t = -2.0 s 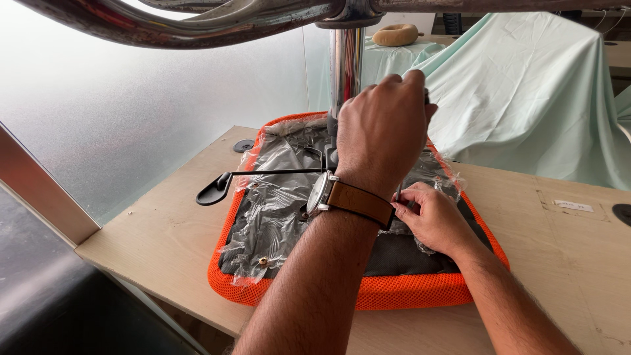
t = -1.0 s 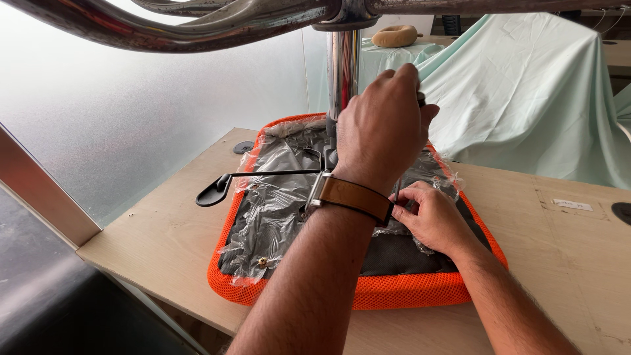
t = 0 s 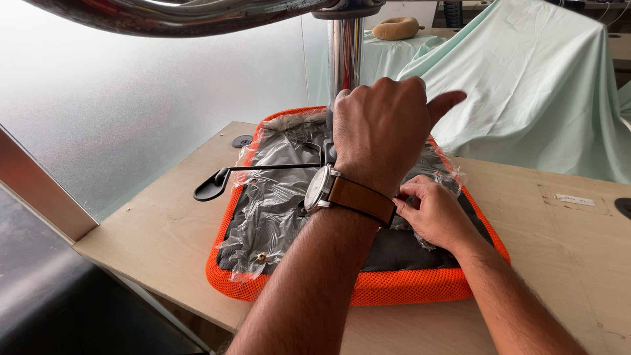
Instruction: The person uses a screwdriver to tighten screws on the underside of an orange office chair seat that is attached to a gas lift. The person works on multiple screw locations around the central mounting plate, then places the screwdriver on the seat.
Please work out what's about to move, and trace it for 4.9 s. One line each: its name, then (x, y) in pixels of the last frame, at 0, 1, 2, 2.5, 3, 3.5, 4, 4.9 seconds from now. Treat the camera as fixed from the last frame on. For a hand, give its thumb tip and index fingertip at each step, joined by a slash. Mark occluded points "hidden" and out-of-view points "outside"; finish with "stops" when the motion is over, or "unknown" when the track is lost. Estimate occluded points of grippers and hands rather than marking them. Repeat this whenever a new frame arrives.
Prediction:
black and red screwdriver: (410, 123) (415, 98) (418, 98) (418, 96) (423, 98) (414, 102) (413, 99) (415, 96)
left hand: (458, 100)/(405, 127) (429, 97)/(416, 68) (428, 110)/(413, 74) (415, 108)/(414, 72) (411, 113)/(421, 63) (422, 109)/(412, 77) (422, 100)/(421, 71) (423, 99)/(419, 75)

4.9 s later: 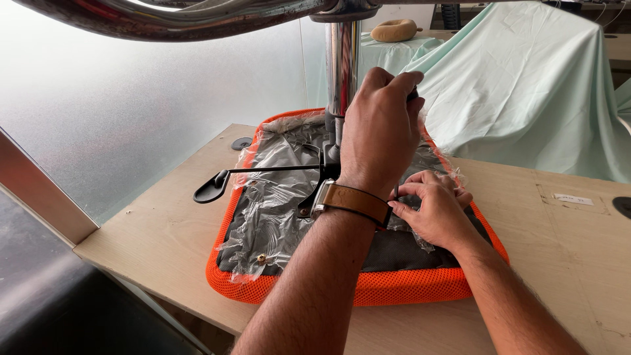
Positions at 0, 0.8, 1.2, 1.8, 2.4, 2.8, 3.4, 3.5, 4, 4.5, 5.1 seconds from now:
black and red screwdriver: (412, 97) (422, 95) (412, 96) (411, 98) (394, 101) (406, 105) (426, 103) (420, 108) (407, 105) (417, 105) (406, 97)
left hand: (420, 99)/(415, 75) (431, 92)/(425, 59) (414, 103)/(411, 68) (416, 101)/(410, 78) (403, 102)/(391, 85) (421, 103)/(410, 78) (437, 108)/(423, 80) (423, 101)/(419, 73) (417, 105)/(407, 79) (429, 108)/(416, 79) (409, 100)/(404, 68)

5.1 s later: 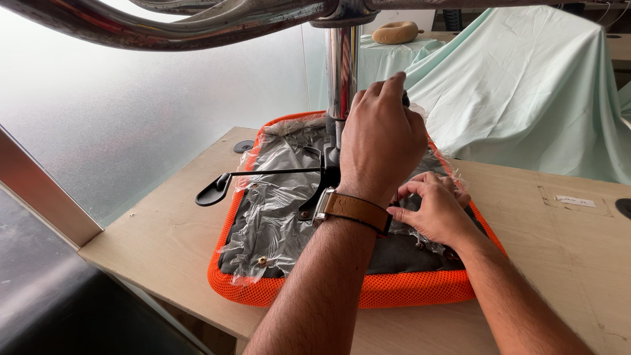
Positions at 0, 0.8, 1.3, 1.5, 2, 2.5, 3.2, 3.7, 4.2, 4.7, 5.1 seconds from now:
black and red screwdriver: (405, 101) (414, 106) (409, 104) (410, 100) (409, 101) (416, 102) (407, 113) (381, 114) (411, 105) (414, 108) (423, 106)
left hand: (408, 103)/(403, 72) (425, 111)/(410, 88) (421, 108)/(406, 91) (408, 102)/(408, 74) (413, 101)/(411, 64) (421, 113)/(417, 78) (422, 107)/(397, 64) (409, 111)/(379, 93) (422, 112)/(413, 90) (422, 112)/(417, 92) (423, 107)/(423, 80)

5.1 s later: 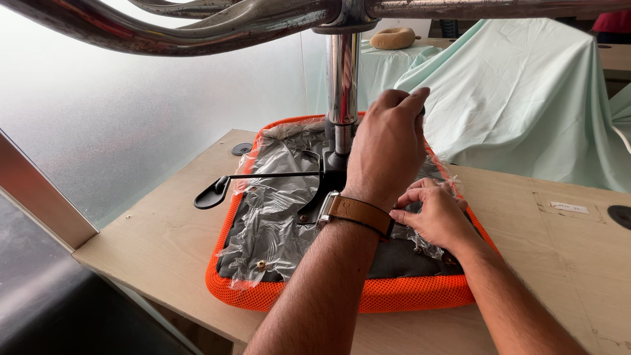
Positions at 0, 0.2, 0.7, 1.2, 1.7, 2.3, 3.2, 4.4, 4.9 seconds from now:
black and red screwdriver: (421, 114) (420, 116) (413, 115) (414, 113) (419, 118) (411, 116) (415, 111) (367, 138) (366, 138)
left hand: (421, 116)/(421, 89) (434, 124)/(417, 102) (421, 121)/(414, 104) (413, 115)/(416, 85) (423, 124)/(417, 91) (418, 120)/(413, 97) (421, 118)/(416, 83) (377, 141)/(369, 110) (374, 143)/(367, 113)
right hand: (392, 217)/(400, 213) (389, 217)/(397, 206) (392, 219)/(397, 211) (390, 219)/(401, 216) (387, 217)/(400, 203) (389, 217)/(394, 206) (391, 215)/(393, 208) (392, 253)/(392, 237) (396, 253)/(395, 241)

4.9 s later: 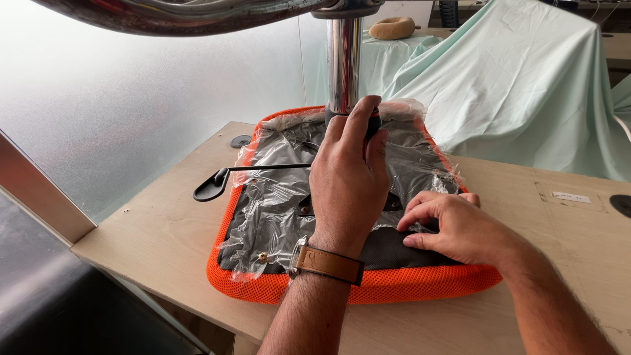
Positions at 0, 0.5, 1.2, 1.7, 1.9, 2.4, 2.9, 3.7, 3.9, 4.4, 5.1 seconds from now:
black and red screwdriver: (372, 126) (369, 126) (368, 127) (369, 127) (369, 127) (369, 127) (370, 128) (412, 116) (481, 113) (504, 141) (500, 131)
small metal screw: hidden hidden (442, 250) (438, 254) (440, 251) (464, 237) (458, 246) (449, 237) hidden hidden hidden
left hand: (380, 132)/(372, 99) (378, 132)/(368, 95) (379, 131)/(367, 95) (379, 132)/(367, 96) (379, 132)/(367, 95) (380, 130)/(368, 93) (381, 131)/(369, 95) (424, 123)/(413, 88) (483, 136)/(481, 95) (522, 154)/(520, 112) (524, 141)/(513, 100)
right hand: (400, 246)/(398, 233) (424, 253)/(423, 239) (452, 265)/(458, 253) (439, 257)/(433, 238) (451, 256)/(451, 247) (472, 241)/(470, 230) (465, 245)/(460, 238) (444, 242)/(443, 228) (446, 241)/(448, 238) (449, 245)/(456, 245) (448, 247)/(453, 245)

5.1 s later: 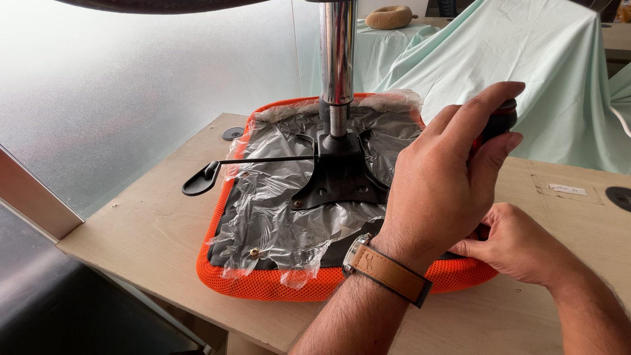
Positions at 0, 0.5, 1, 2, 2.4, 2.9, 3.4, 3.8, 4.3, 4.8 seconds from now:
black and red screwdriver: (496, 124) (496, 126) (498, 114) (501, 114) (504, 117) (485, 112) (504, 120) (494, 125) (496, 119) (516, 116)
left hand: (521, 135)/(511, 91) (519, 138)/(512, 93) (515, 127)/(512, 83) (511, 132)/(512, 84) (515, 133)/(516, 87) (509, 116)/(515, 66) (519, 128)/(522, 72) (516, 124)/(511, 62) (510, 140)/(507, 84) (527, 128)/(533, 80)
right hand: (442, 243)/(448, 242) (441, 242)/(442, 238) (441, 241)/(446, 236) (442, 242)/(444, 234) (442, 242)/(452, 241) (441, 242)/(449, 243) (445, 246)/(449, 243) (433, 243)/(429, 224) (438, 245)/(437, 238) (442, 241)/(437, 234)

